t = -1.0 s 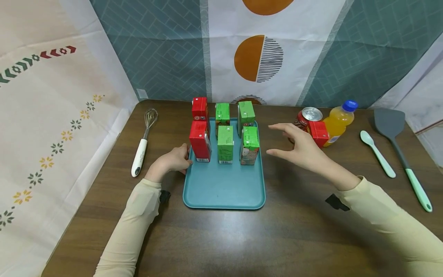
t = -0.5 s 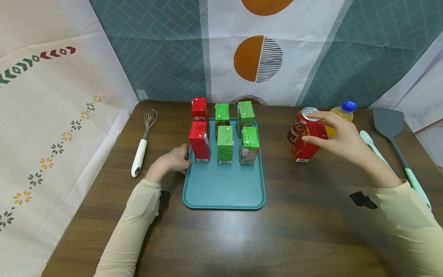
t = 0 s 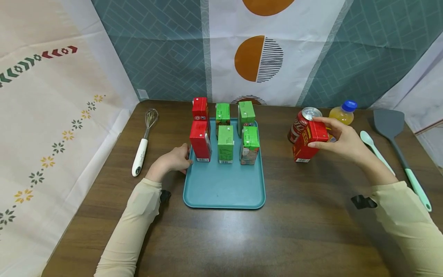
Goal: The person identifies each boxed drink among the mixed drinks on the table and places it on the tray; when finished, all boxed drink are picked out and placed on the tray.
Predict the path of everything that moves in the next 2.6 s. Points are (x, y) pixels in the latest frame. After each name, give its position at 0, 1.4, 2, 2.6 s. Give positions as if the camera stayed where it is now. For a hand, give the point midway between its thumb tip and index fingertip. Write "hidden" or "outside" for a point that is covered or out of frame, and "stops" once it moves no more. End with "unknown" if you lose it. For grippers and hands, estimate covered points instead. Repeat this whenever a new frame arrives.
red drink carton: (310, 142) (231, 169) (206, 175) (200, 176)
right hand: (311, 131) (226, 162) (197, 171) (195, 174)

